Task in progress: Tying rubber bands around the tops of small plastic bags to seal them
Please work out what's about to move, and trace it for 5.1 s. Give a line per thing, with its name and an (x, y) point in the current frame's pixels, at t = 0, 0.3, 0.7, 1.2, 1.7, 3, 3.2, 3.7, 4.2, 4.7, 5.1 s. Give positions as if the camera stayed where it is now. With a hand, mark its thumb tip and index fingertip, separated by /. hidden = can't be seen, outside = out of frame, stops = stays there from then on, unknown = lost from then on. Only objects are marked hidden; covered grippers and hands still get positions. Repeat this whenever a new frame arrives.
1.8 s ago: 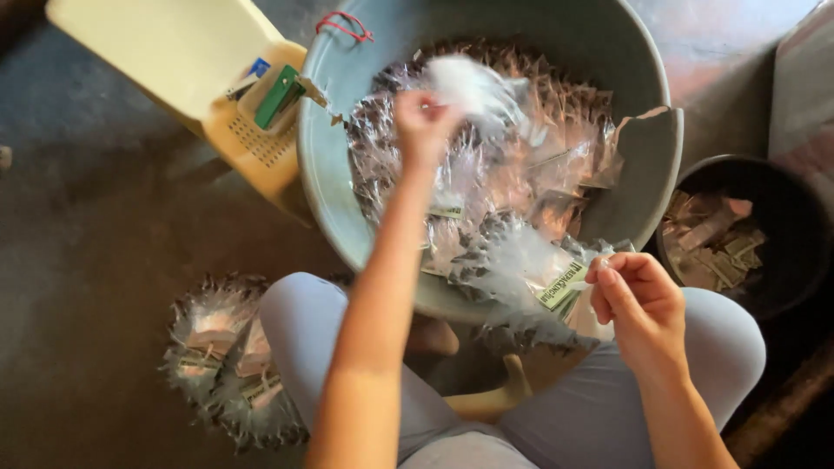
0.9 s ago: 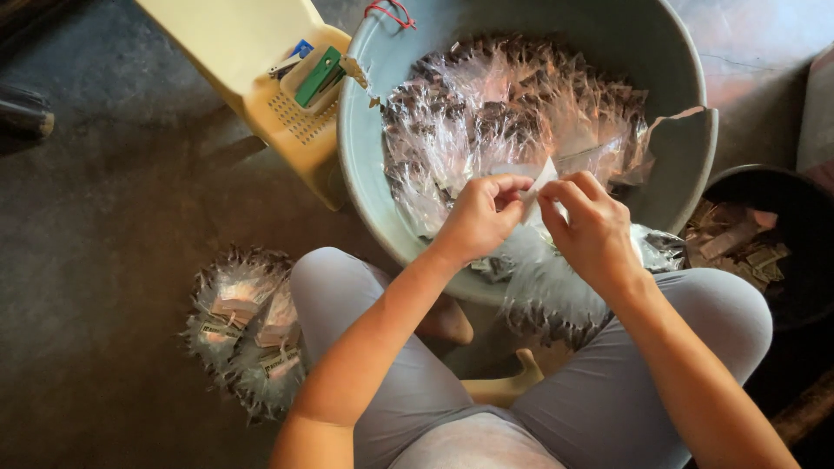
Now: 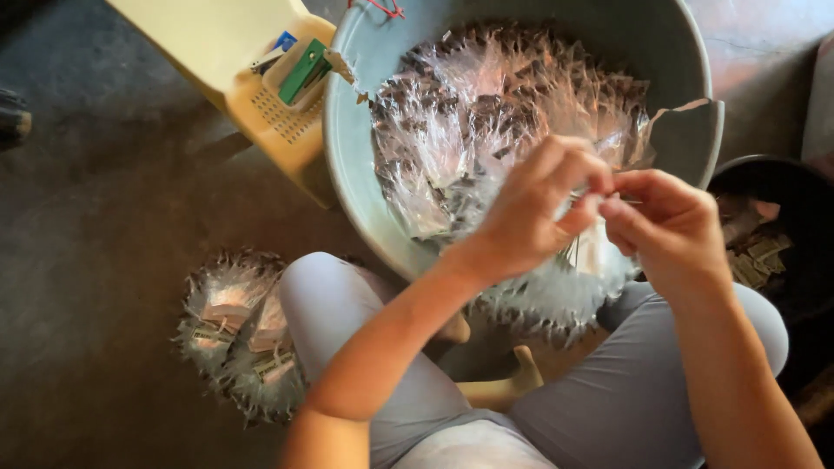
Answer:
large bundle of small plastic bags: (560, 267) (593, 262) (590, 239) (580, 240) (568, 271) (518, 287) (512, 274) (501, 349) (464, 315) (487, 296) (464, 295)
small labelled plastic packet: hidden (468, 156) (461, 161) (502, 105) (559, 178) hidden hidden hidden hidden hidden hidden
left hand: (590, 193)/(599, 185) (585, 217)/(588, 210) (464, 189)/(466, 186) (489, 140)/(493, 131) (543, 199)/(550, 178) (489, 283)/(472, 263) (488, 272)/(485, 266) (541, 305)/(532, 303) (498, 245)/(518, 246) (526, 282)/(533, 281) (524, 281)/(527, 270)
right hand: (606, 210)/(605, 193) (707, 217)/(714, 202) (697, 217)/(711, 203) (645, 216)/(647, 202) (563, 186)/(563, 185) (573, 196)/(582, 195) (576, 206)/(581, 203) (527, 289)/(534, 285) (515, 253)/(524, 248) (582, 237)/(607, 221) (568, 266)/(554, 248)

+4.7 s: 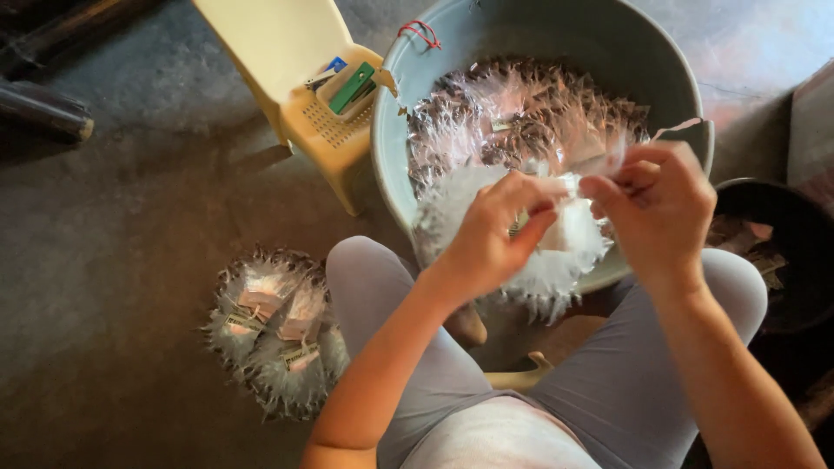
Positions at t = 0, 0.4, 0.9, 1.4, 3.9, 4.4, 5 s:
large bundle of small plastic bags: (515, 237) (496, 238) (517, 255) (494, 260) hidden hidden (290, 235)
thin clear plastic tie strip: hidden hidden hidden hidden hidden (694, 293) (766, 284)
left hand: (549, 219)/(555, 214) (548, 218)/(550, 207) (543, 210)/(543, 195) (548, 220)/(551, 204) unknown
right hand: (592, 188)/(613, 170) (581, 215)/(569, 200) (564, 231)/(552, 225) (576, 210)/(572, 208) (792, 323)/(797, 320) (683, 294)/(686, 294) (779, 288)/(784, 288)

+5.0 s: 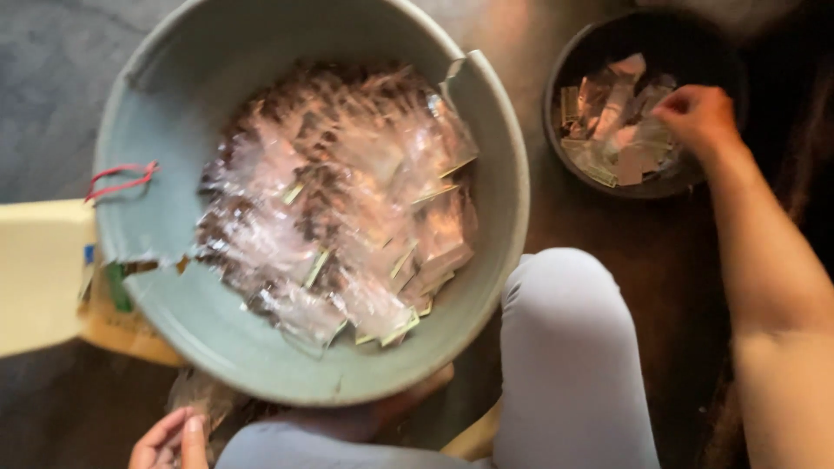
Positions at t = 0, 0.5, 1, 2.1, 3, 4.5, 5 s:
bunch of small plastic bags: hidden hidden hidden (380, 305) (381, 302) (296, 385) (359, 375)
thin clear plastic tie strip: (648, 117) (363, 377) (321, 449) (380, 274) (371, 287) (357, 360) (356, 342)
left hand: (196, 430)/(182, 422) (402, 421)/(331, 339) (287, 453)/(290, 445) (381, 307)/(381, 302) (374, 304)/(371, 303) (218, 394)/(212, 393) (346, 351)/(331, 340)
right hand: (661, 115)/(667, 109) (405, 389)/(391, 385) (371, 401)/(331, 367) (393, 276)/(388, 274) (382, 284)/(380, 282) (396, 325)/(404, 316) (372, 330)/(367, 328)

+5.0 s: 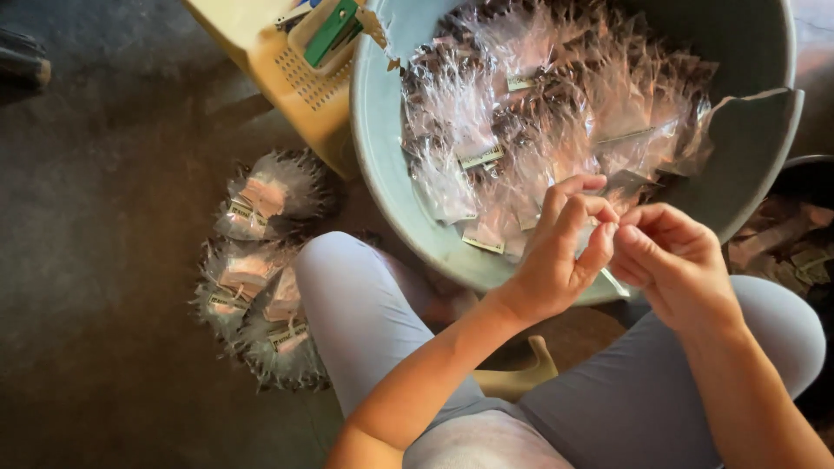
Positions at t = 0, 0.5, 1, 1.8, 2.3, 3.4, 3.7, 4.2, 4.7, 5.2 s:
bunch of small plastic bags: (586, 261) (567, 219) (560, 224) (559, 241) (566, 248) (568, 253) (556, 228) (559, 247) (547, 230) (549, 209)
left hand: (607, 232)/(608, 214) (462, 161)/(468, 151) (533, 198)/(539, 188) (547, 199)/(549, 193) (562, 237)/(542, 223) (547, 238)/(551, 224) (545, 224)/(544, 221) (554, 229)/(562, 225) (599, 224)/(613, 220) (439, 155)/(442, 151)
right hand: (633, 234)/(625, 229) (633, 223)/(628, 218) (595, 217)/(596, 212) (591, 236)/(599, 222) (607, 237)/(609, 229) (578, 211)/(579, 204) (590, 216)/(590, 216) (563, 226)/(563, 212) (622, 232)/(621, 217) (633, 215)/(629, 207)

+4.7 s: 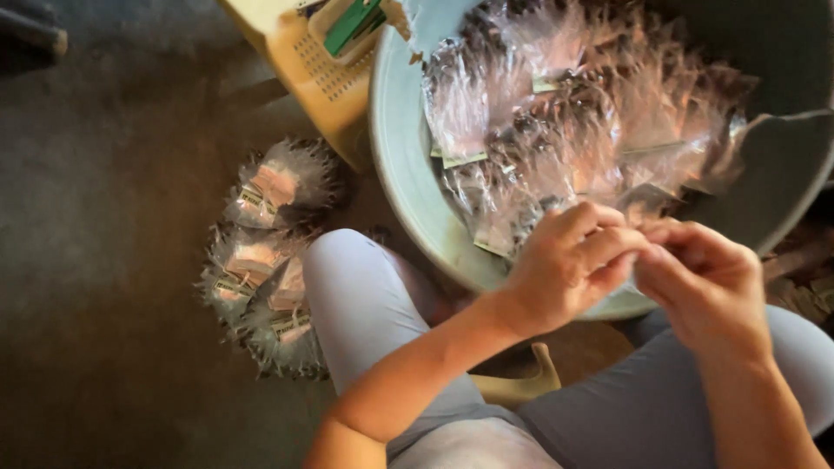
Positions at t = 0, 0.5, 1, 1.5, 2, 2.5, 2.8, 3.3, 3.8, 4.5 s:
bunch of small plastic bags: (573, 248) (575, 225) (582, 244) (579, 254) (583, 253) (566, 216) (569, 214) (561, 244) (570, 254) (618, 217)
small labelled plastic packet: (457, 128) (468, 119) (560, 195) (588, 240) hidden hidden hidden hidden hidden hidden
small labelled plastic packet: hidden hidden (456, 126) (456, 126) (456, 126) (454, 121) (456, 120) (553, 187) (595, 220) hidden
left hand: (630, 248)/(648, 246) (461, 156)/(464, 153) (535, 214)/(545, 195) (581, 233)/(589, 224) (618, 239)/(633, 222) (454, 148)/(455, 151) (446, 158)/(450, 148) (537, 194)/(541, 176) (574, 224)/(586, 213) (652, 207)/(654, 178)
right hand: (651, 257)/(652, 242) (665, 240)/(661, 232) (619, 229)/(621, 217) (592, 234)/(588, 223) (639, 243)/(641, 231) (657, 230)/(648, 226) (644, 223)/(637, 218) (592, 218)/(592, 212) (591, 223)/(590, 223) (670, 232)/(667, 227)

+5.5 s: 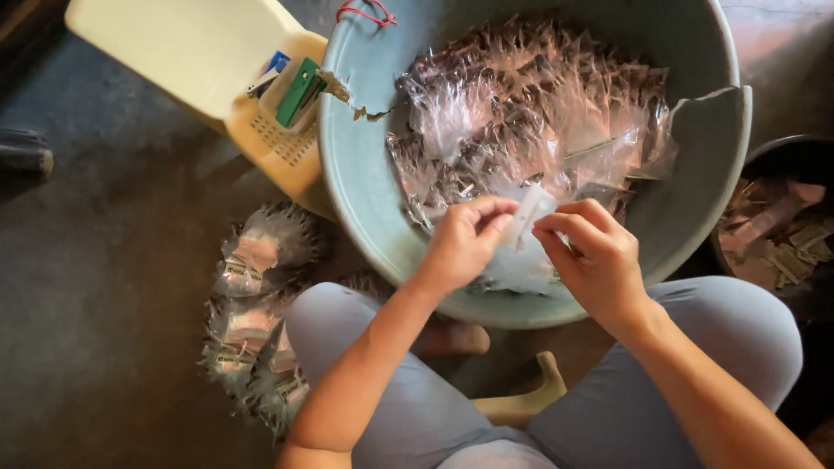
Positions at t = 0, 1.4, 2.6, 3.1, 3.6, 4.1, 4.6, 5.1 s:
bunch of small plastic bags: (524, 264) (554, 225) (525, 257) (536, 250) (587, 244) (543, 231) (517, 263) (518, 241)
small labelled plastic packet: hidden hidden hidden hidden (620, 154) (553, 94) (531, 219) hidden
left hand: (509, 222)/(522, 214) (578, 146)/(594, 143) (519, 235)/(536, 217) (555, 241)/(565, 239) (588, 194)/(611, 183) (517, 95)/(522, 79) (526, 245)/(533, 221) (529, 255)/(527, 257)
right hand: (541, 222)/(540, 224) (576, 284)/(577, 286) (537, 232)/(537, 228) (563, 246)/(562, 230) (561, 303)/(566, 297) (563, 281)/(556, 274) (535, 230)/(535, 228) (538, 256)/(532, 249)

